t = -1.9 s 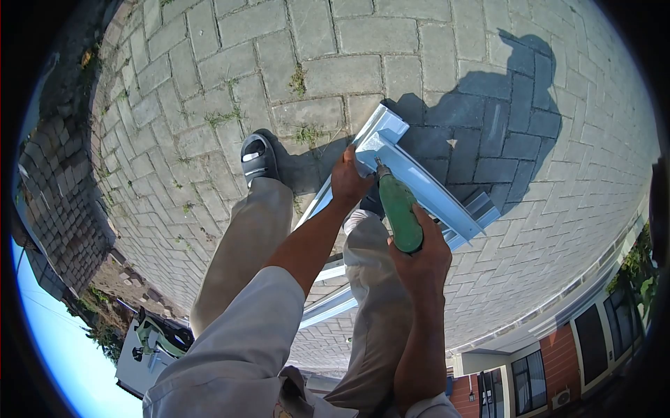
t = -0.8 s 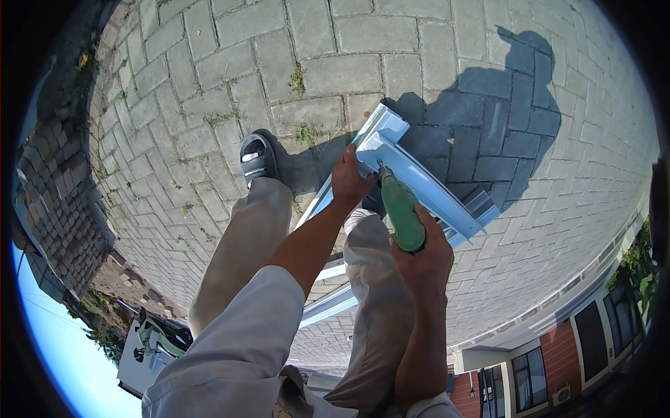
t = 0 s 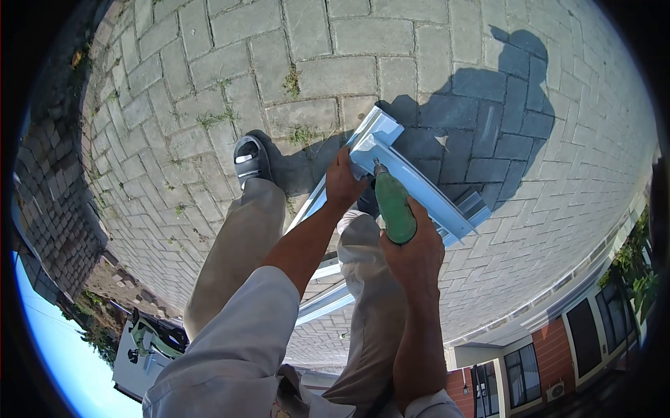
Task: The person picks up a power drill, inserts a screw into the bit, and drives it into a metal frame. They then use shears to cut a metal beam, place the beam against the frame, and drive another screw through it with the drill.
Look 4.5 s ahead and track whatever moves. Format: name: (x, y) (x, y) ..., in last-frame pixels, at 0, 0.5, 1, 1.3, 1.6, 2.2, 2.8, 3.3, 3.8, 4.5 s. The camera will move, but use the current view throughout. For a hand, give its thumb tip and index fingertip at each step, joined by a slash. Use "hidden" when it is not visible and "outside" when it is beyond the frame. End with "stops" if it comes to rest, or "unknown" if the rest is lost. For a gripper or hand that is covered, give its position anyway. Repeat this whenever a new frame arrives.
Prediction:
green power drill: (394, 205) (388, 198) (409, 191) (410, 188) (398, 192) (398, 199) (403, 196) (403, 196) (395, 191) (392, 186)
left hand: (366, 177)/(347, 147) (352, 184)/(331, 157) (373, 174)/(370, 179) (363, 158)/(364, 170) (363, 161)/(359, 172) (395, 160)/(404, 175) (407, 169)/(410, 180) (407, 165)/(410, 178) (366, 160)/(356, 165) (366, 159)/(357, 169)
right hand: (384, 235)/(411, 198) (381, 229)/(406, 189) (403, 216)/(422, 185) (407, 214)/(423, 184) (396, 219)/(413, 187) (393, 220)/(409, 188) (393, 214)/(411, 180) (392, 217)/(410, 179) (398, 218)/(410, 185) (398, 214)/(409, 181)

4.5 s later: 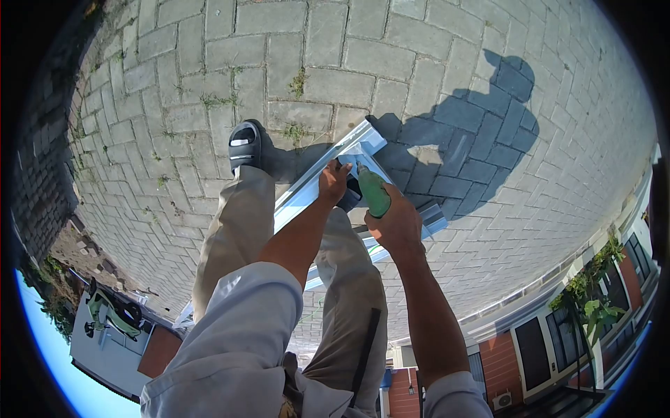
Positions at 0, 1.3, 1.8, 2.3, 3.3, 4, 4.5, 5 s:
green power drill: (373, 191) (372, 197) (371, 200) (374, 195) (409, 337) (329, 417) outside outside
left hand: (350, 164)/(340, 170) (350, 168)/(340, 173) (350, 170)/(341, 173) (350, 167)/(340, 171) (160, 245)/(158, 240) (400, 396)/(388, 372) (464, 382)/(466, 370) (473, 354)/(474, 349)
right hand: (374, 213)/(387, 189) (370, 222)/(384, 190) (367, 228)/(383, 193) (371, 221)/(386, 189) (395, 353)/(416, 334) outside/(326, 416) outside outside

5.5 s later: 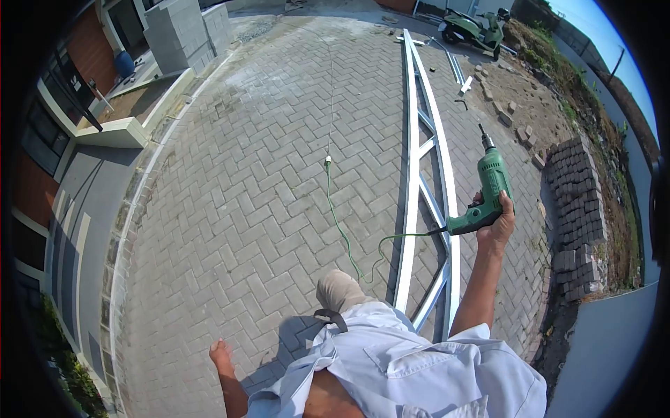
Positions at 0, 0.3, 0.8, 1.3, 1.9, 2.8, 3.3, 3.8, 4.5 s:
green power drill: (492, 183) (471, 132) (393, 51) (372, 4) outside outside outside outside outside
left hand: (220, 339)/(222, 340) (226, 270)/(226, 273) (223, 211)/(221, 214) (233, 80)/(232, 83) (259, 69)/(257, 72) outside outside outside outside
right hand: (504, 192)/(493, 187) (477, 135)/(470, 136) (394, 51)/(396, 57) (368, 4)/(374, 8) outside outside outside outside outside

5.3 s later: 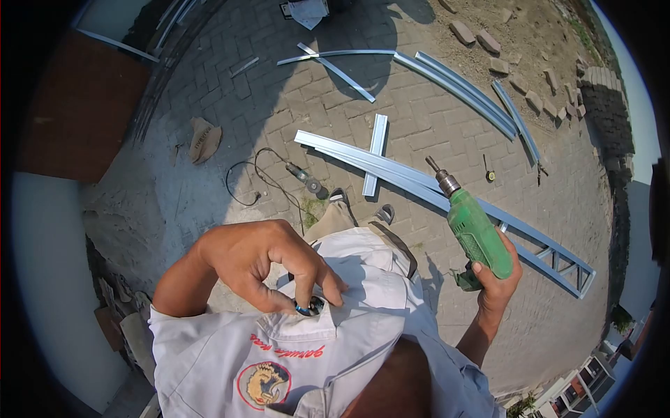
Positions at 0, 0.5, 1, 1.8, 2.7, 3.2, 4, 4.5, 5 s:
green power drill: (476, 230) (444, 233) (436, 232) (433, 172) (426, 142) (475, 180) (462, 177) (425, 157) (426, 158)
small teal screw: (303, 310) (349, 178) (355, 183) (399, 139) (413, 116) (478, 144) (464, 139) (416, 128) (418, 133)
left hand: (298, 306)/(297, 304) (343, 173)/(344, 172) (353, 182)/(355, 183) (341, 182)/(339, 166) (334, 155)/(349, 141) (333, 159)/(345, 143) stops
right hand: (475, 263)/(495, 229) (451, 272)/(466, 227) (444, 267)/(453, 222) (437, 191)/(444, 170) (424, 151)/(434, 142) (467, 185)/(481, 184) (455, 187)/(469, 182) (424, 168)/(431, 156) (427, 169)/(431, 156)

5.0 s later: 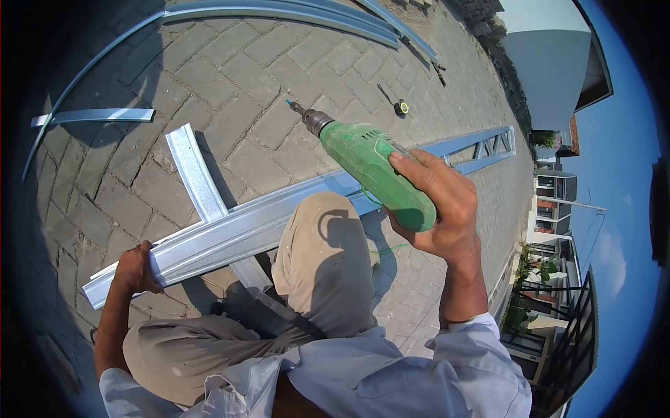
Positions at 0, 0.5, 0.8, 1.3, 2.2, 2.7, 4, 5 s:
green power drill: (375, 172) (248, 188) (162, 237) (156, 283) (140, 289) (134, 288) (134, 291) (135, 285)
small teal screw: (288, 102) (173, 158) (133, 228) (148, 273) (143, 279) stops
left hand: (158, 291)/(149, 248) (156, 285)/(137, 259) (191, 287)/(176, 264) (130, 282)/(149, 285) (127, 277)/(126, 271) stops
right hand: (395, 202)/(399, 157) (276, 226)/(213, 188) (171, 264)/(120, 254) (169, 305)/(126, 297) (143, 320)/(113, 302) (135, 322)/(105, 303) (136, 330)/(108, 309) (136, 317)/(110, 301)

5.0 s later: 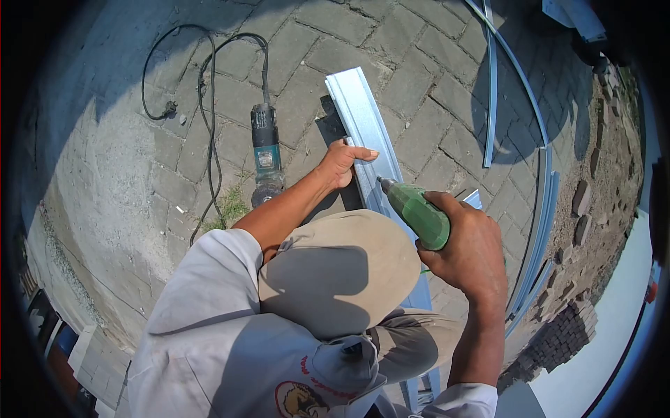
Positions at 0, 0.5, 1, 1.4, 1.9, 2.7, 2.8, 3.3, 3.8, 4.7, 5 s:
green power drill: (418, 213) (472, 274) (499, 340) (462, 352) (421, 348) (425, 345) stops
left hand: (374, 153)/(374, 142) (372, 153)/(370, 145) (367, 152)/(360, 153) (383, 147)/(371, 150) (376, 162)/(362, 151) outside outside outside outside (426, 290)/(448, 258) (379, 346)/(406, 310)
right hand: (425, 249)/(433, 204) (471, 310)/(486, 273) (483, 350)/(504, 347) (451, 356)/(463, 359) (422, 359)/(420, 347) (405, 348)/(399, 336) (404, 348)/(397, 337) (401, 352)/(394, 342) (402, 357)/(392, 350) (440, 361)/(470, 352) (434, 404)/(457, 385)

